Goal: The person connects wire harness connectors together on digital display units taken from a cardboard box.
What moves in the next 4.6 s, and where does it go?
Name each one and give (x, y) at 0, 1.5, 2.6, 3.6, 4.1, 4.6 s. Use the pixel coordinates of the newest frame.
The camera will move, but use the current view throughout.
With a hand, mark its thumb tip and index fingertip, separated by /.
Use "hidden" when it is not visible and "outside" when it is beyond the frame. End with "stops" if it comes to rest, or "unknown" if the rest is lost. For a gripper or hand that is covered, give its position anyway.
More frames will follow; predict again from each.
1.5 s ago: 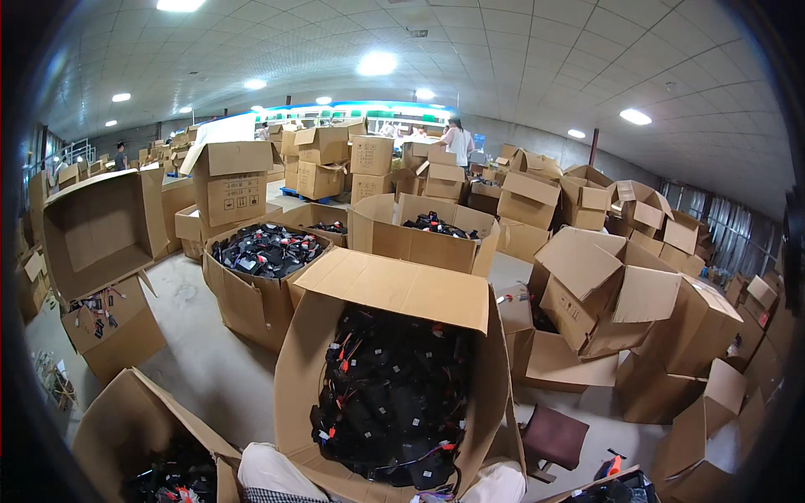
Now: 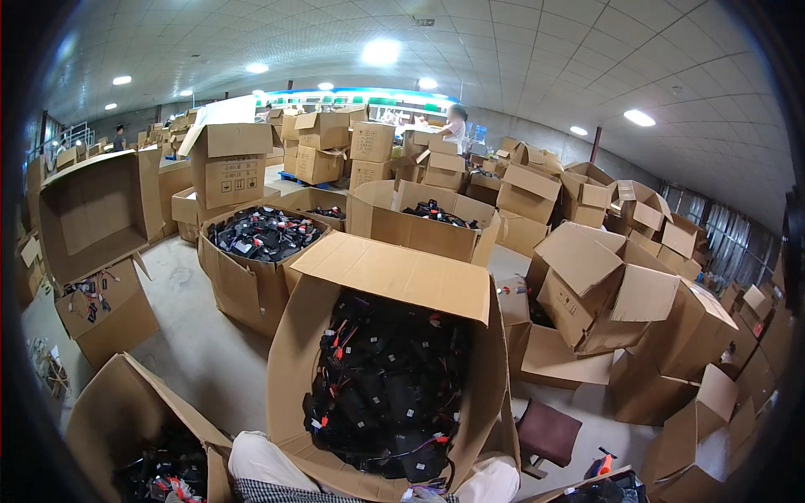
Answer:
left hand: (197, 502)/(186, 493) (173, 159)/(176, 107) outside/(384, 468) unknown

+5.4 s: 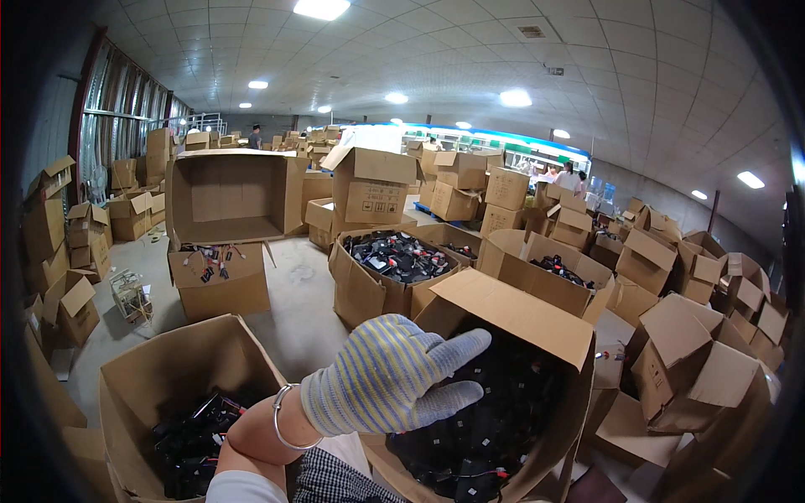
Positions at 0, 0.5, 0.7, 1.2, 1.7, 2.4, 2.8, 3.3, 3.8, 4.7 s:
black digital display unit with wire harness: hidden hidden hidden hidden hidden hidden (466, 478) (444, 483) (437, 486) (437, 486)
left hand: (467, 398)/(485, 336) (458, 437)/(484, 392) (456, 449)/(486, 407) (443, 447)/(463, 410) (446, 443)/(460, 410) (441, 450)/(460, 419) (447, 498)/(460, 484) outside outside outside

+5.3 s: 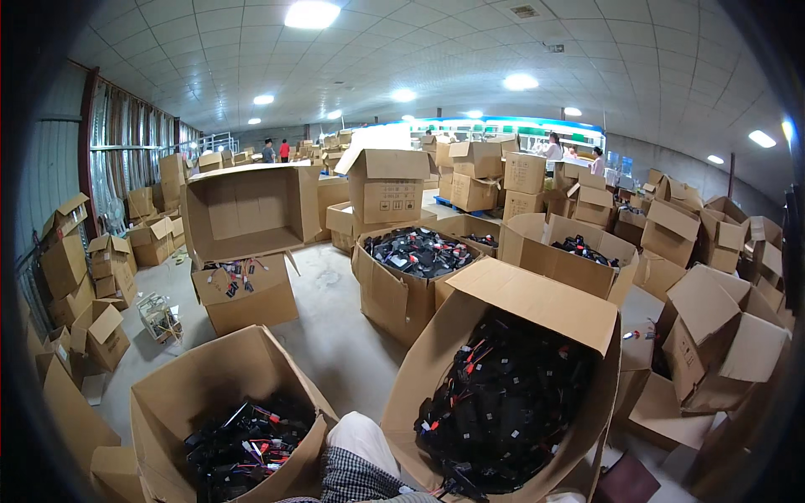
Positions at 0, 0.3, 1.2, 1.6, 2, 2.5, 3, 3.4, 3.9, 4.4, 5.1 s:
white test connector with coloured wires: hidden hidden outside outside outside (427, 495) (426, 494) outside (428, 497) outside (498, 457)
black digital display unit with wire harness: (463, 483) (460, 488) (471, 480) (461, 473) (451, 480) (403, 464) (404, 463) hidden hidden hidden (418, 479)
left hand: outside outside outside outside outside (283, 442)/(292, 448) (395, 478)/(403, 476) (418, 487)/(430, 485) (417, 499)/outside outside outside
right hand: (448, 474)/(437, 474) (448, 461)/(437, 459) outside outside outside (433, 498)/(430, 497) (432, 498)/(427, 500) outside (435, 502)/outside outside (497, 460)/(490, 465)

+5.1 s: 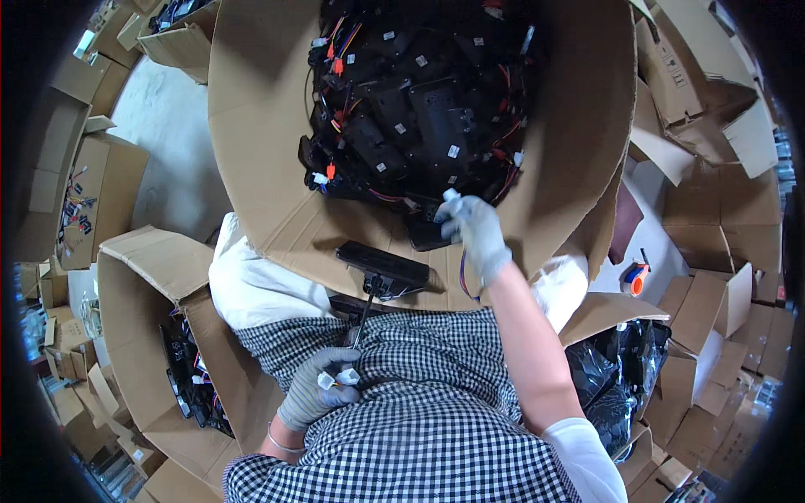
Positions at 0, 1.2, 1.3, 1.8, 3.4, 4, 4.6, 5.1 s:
white test connector with coloured wires: (452, 197) (418, 302) (401, 311) (400, 359) (425, 192) (356, 321) (352, 325) (349, 332)
black digital display unit with wire harness: (382, 265) (345, 241) (360, 235) (359, 231) (369, 244) (328, 244) (337, 240) (334, 249)
black digital display unit with wire harness: (431, 230) (415, 260) (416, 250) (410, 252) (417, 266) (400, 277) stops
left hand: (357, 378)/(357, 363) (333, 303)/(348, 279) (376, 333)/(381, 308) (388, 369)/(389, 359) (362, 343)/(361, 340) (340, 312)/(348, 306) (334, 320)/(323, 293) (335, 334)/(330, 314)
right hand: (452, 203)/(444, 212) (421, 313)/(413, 320) (408, 329)/(405, 326) (419, 361)/(421, 358) (427, 200)/(418, 205) (372, 336)/(363, 322) (362, 332)/(346, 326) (372, 347)/(362, 339)

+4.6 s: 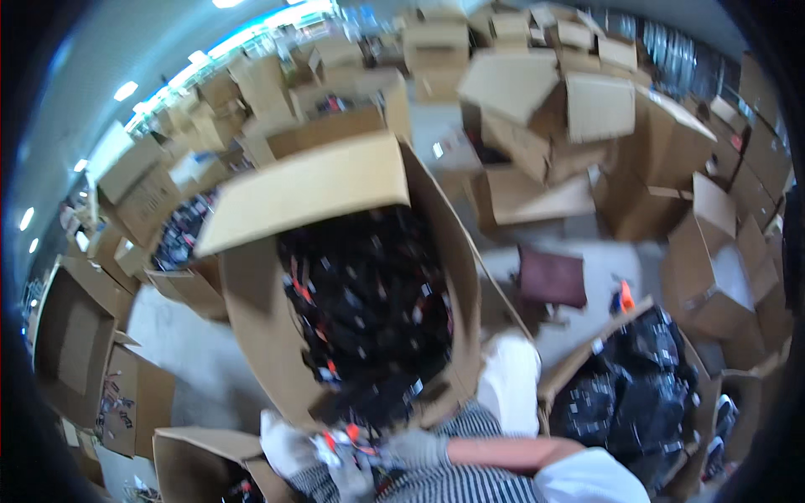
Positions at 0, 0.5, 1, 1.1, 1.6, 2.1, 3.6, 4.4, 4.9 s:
white test connector with coloured wires: (374, 455) (373, 460) (395, 452) (400, 449) (406, 459) (410, 463) (414, 485) (451, 399) (438, 416)
black digital display unit with wire harness: hidden hidden hidden hidden hidden hidden hidden (351, 458) (222, 484)
black digital display unit with wire harness: (342, 405) (340, 411) (344, 402) (344, 399) (346, 398) (346, 396) (338, 406) (335, 420) (167, 442)
black digital display unit with wire harness: (387, 407) (385, 408) (384, 401) (383, 400) (389, 399) (389, 400) (384, 412) (365, 424) (186, 472)
left hand: (357, 452)/(342, 436) (359, 459)/(349, 444) (385, 457)/(383, 451) (391, 458)/(386, 450) (406, 468)/(398, 456) (407, 471)/(401, 461) (401, 500)/(398, 487) (279, 414)/(283, 406) unknown
right hand: (382, 457)/(370, 457) (395, 466)/(385, 463) (399, 450)/(402, 459) (404, 444)/(405, 455) (413, 460)/(412, 469) (414, 464)/(413, 471) (411, 485)/(412, 487) (455, 398)/(454, 410) (438, 415)/(440, 423)

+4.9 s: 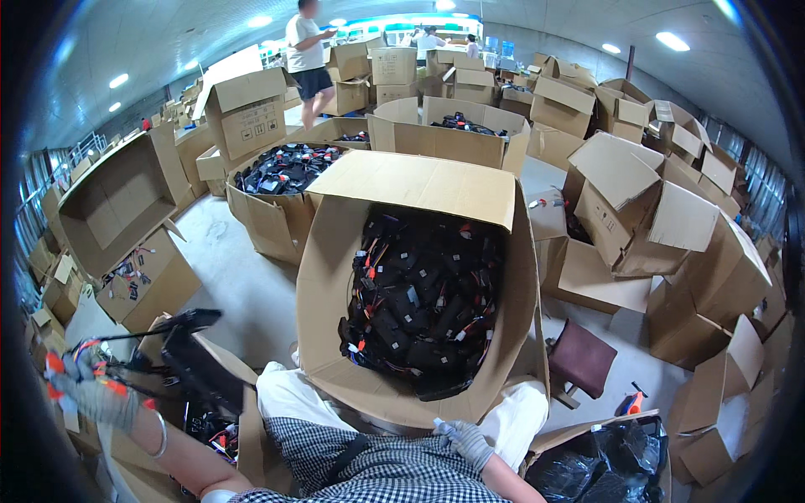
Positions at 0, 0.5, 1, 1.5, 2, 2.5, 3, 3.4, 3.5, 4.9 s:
white test connector with coloured wires: (439, 425) (428, 427) (427, 398) (418, 409) (418, 409) (420, 408) (423, 407) (423, 404) (421, 407) (415, 421)
left hand: (61, 364)/(60, 350) (176, 400)/(169, 395) (229, 392)/(211, 379) (389, 239)/(389, 187) (406, 428)/(406, 404) (344, 464)/(329, 436) outside/(293, 476) (376, 492)/(342, 456) (393, 499)/(371, 469) (402, 386)/(398, 374)
right hand: (441, 423)/(436, 433) (429, 436)/(427, 425) (428, 404)/(432, 408) (419, 409)/(426, 413) (419, 410)/(424, 413) (421, 408)/(428, 413) (423, 411)/(429, 413) (423, 407)/(431, 413) (422, 408)/(430, 414) (417, 424)/(416, 428)

